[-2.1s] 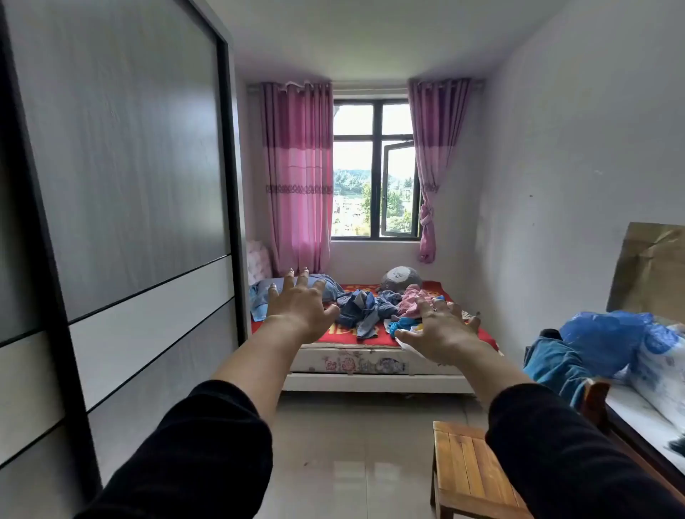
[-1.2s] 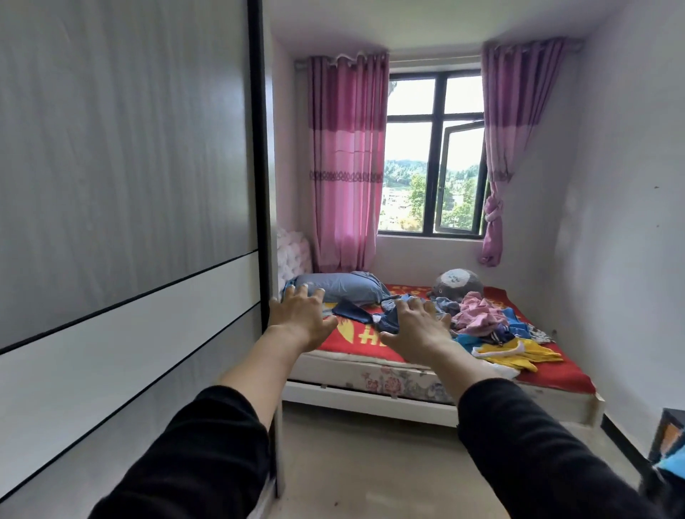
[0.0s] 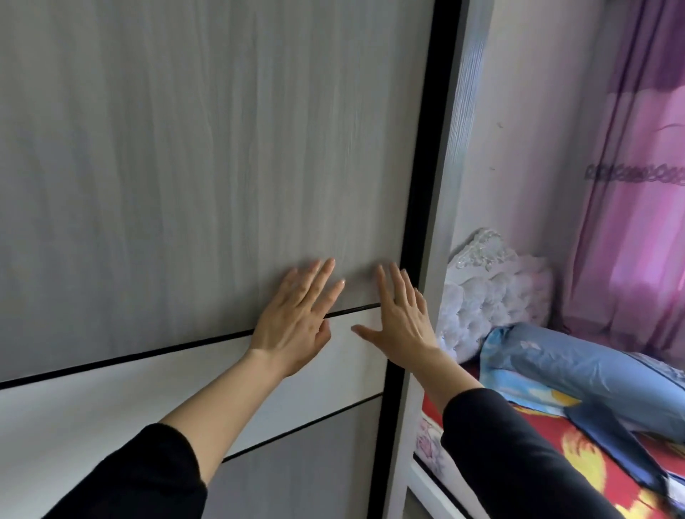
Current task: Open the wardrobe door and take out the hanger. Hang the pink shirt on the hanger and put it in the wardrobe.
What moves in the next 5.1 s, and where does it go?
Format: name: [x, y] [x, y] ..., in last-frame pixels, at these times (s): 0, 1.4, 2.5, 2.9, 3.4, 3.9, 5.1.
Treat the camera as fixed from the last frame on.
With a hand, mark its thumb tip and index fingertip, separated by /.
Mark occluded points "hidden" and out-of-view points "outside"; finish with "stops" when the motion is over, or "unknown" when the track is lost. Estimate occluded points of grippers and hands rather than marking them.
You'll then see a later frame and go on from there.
grey sliding wardrobe door with white stripe: [214, 235] outside hidden hidden hidden hidden hidden
light green wire hanger: hidden [325, 204] [325, 204] [325, 204] [325, 204] [319, 214] [350, 294]
left hand: [326, 317]/[334, 277] [121, 374]/[70, 310] outside unknown
right hand: [351, 321]/[384, 260] [205, 369]/[169, 312] outside outside [35, 303]/[24, 266] [291, 210]/[291, 191] [321, 236]/[321, 247]

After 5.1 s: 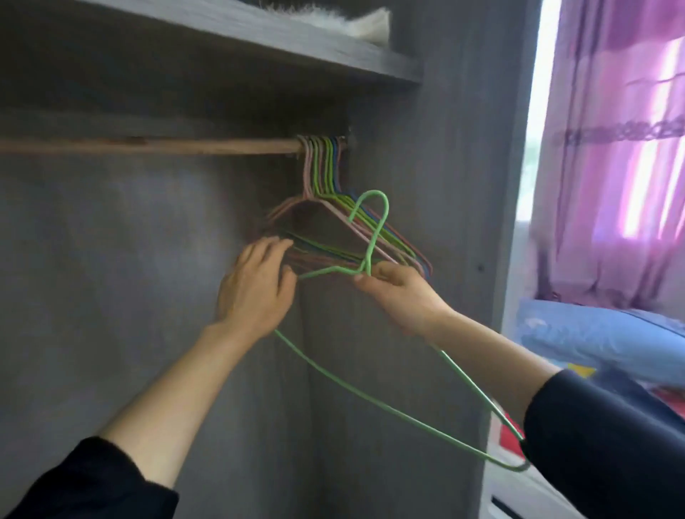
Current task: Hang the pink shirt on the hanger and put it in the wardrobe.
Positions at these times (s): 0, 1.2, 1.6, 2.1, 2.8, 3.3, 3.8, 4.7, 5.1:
light green wire hanger: [380, 326] outside outside outside outside outside outside outside outside
left hand: [284, 270]/[285, 242] outside outside outside outside outside outside outside outside
right hand: [356, 274]/[359, 290] outside outside outside outside outside outside outside outside

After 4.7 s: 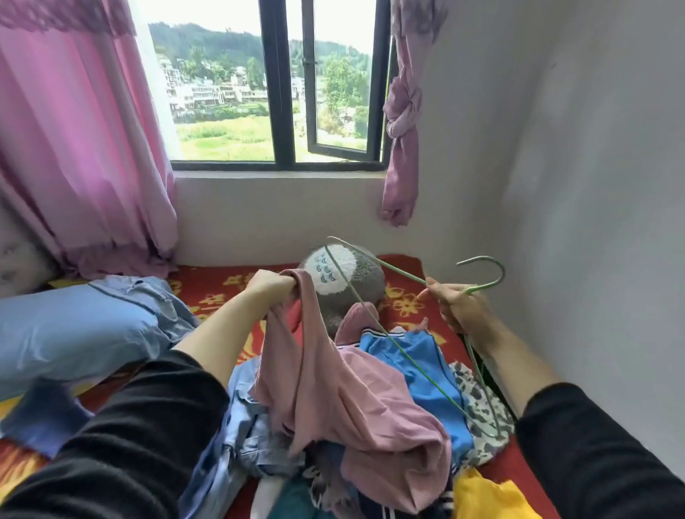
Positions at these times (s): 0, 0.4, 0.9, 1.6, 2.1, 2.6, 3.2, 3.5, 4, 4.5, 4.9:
light green wire hanger: [433, 326] [425, 380] [397, 383] [368, 414] [360, 400] [357, 342] [338, 336] [309, 308] [113, 319] hidden hidden
pink button-up shirt: [348, 396] [353, 398] [358, 409] [349, 414] [344, 418] [360, 402] [344, 404] [313, 389] [204, 429] hidden hidden
left hand: [293, 281]/[288, 294] [316, 275]/[298, 305] [331, 322]/[344, 299] [315, 348]/[331, 354] [295, 348]/[299, 356] [282, 319]/[302, 312] [281, 328]/[303, 313] [239, 316]/[267, 288] outside unknown
right hand: [428, 281]/[421, 299] [429, 343]/[426, 362] [372, 345]/[389, 354] [354, 350]/[358, 359] [354, 362]/[363, 351] [465, 349]/[457, 352] [382, 374]/[370, 364] [354, 305]/[346, 295] [189, 252]/[195, 249] unknown

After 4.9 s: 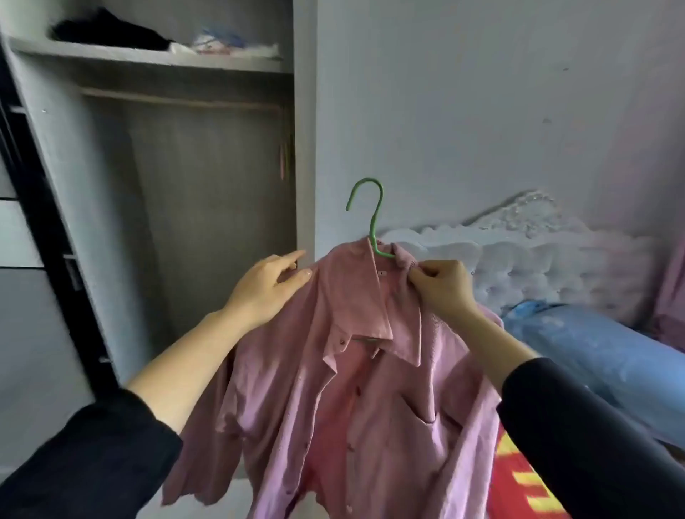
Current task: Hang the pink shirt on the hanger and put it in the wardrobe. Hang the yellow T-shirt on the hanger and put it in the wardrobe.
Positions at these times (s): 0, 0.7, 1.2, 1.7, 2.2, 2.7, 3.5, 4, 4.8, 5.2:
light green wire hanger: [372, 273] [225, 246] [224, 226] [213, 212] [195, 197] [183, 181] [137, 116] [109, 107] [75, 98] [82, 103]
pink button-up shirt: [353, 391] [214, 318] [217, 280] [209, 265] [189, 245] [177, 224] [153, 173] [120, 175] [138, 164] [138, 164]
left hand: [308, 270]/[312, 256] [179, 242]/[176, 254] [133, 252]/[133, 249] [152, 226]/[156, 226] [139, 209]/[143, 209] [139, 182]/[143, 184] [105, 108]/[100, 87] [92, 92]/[98, 81] [105, 96]/[111, 86] [187, 109]/[192, 92]
right hand: [414, 274]/[431, 287] [234, 242]/[237, 244] [231, 211]/[221, 214] [216, 210]/[214, 209] [204, 196]/[199, 188] [187, 177]/[187, 174] [140, 116]/[150, 119] [114, 129]/[113, 127] [128, 132]/[131, 129] [212, 136]/[214, 134]

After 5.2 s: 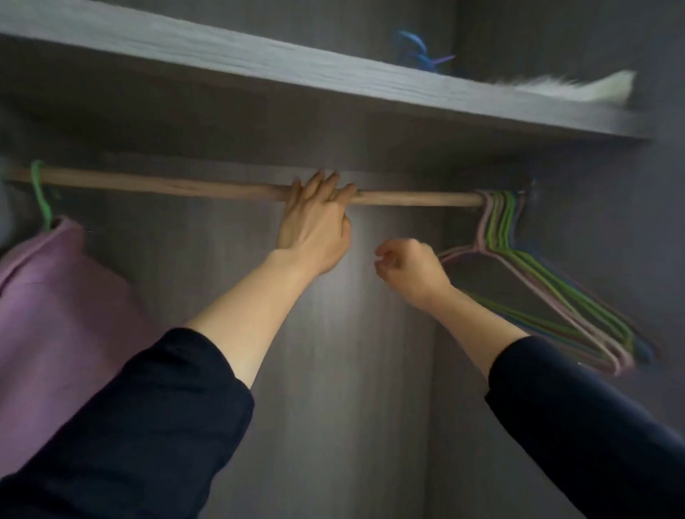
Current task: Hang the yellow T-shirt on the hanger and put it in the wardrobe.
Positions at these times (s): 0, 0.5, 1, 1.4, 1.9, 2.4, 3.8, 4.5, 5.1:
pale pink wire hanger: [514, 284] [497, 277] [473, 263] [494, 354] outside hidden hidden hidden hidden
left hand: [340, 212]/[351, 175] [369, 248]/[377, 200] [365, 241]/[370, 198] [396, 291]/[392, 245] outside unknown
right hand: [379, 266]/[374, 259] [517, 266]/[505, 249] [476, 233]/[472, 239] [488, 321]/[483, 325] outside unknown

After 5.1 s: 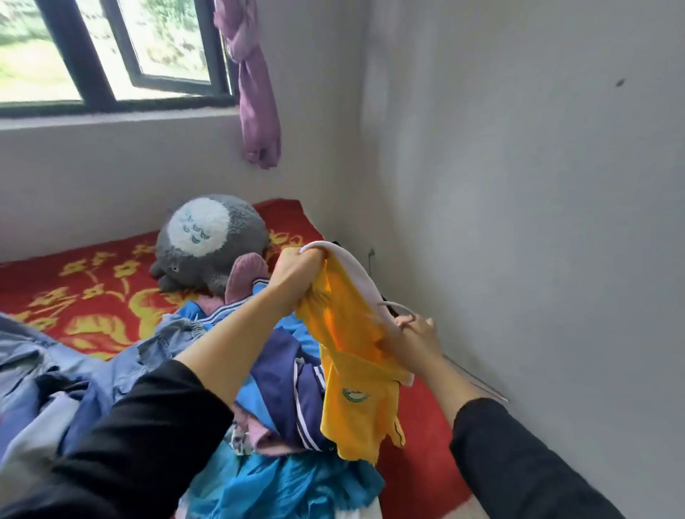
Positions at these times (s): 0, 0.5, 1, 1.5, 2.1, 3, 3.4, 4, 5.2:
pale pink wire hanger: [423, 342] [338, 168] [310, 266] [300, 308] [237, 341] [175, 378] [117, 358] [53, 373] hidden
yellow T-shirt with white collar: [351, 358] [121, 350] outside [112, 479] outside [40, 479] outside outside hidden
left hand: [320, 254]/[328, 266] [123, 173]/[118, 174] [103, 229]/[103, 269] [116, 251]/[106, 278] [171, 270]/[149, 310] [69, 326]/[97, 330] [6, 367]/[40, 357] [26, 376]/[53, 383] unknown
right hand: [380, 325]/[384, 328] [346, 171]/[344, 178] [295, 228]/[299, 248] [299, 281]/[298, 294] [224, 302]/[226, 322] [231, 362]/[233, 367] [257, 335]/[240, 338] [278, 320]/[270, 327] unknown

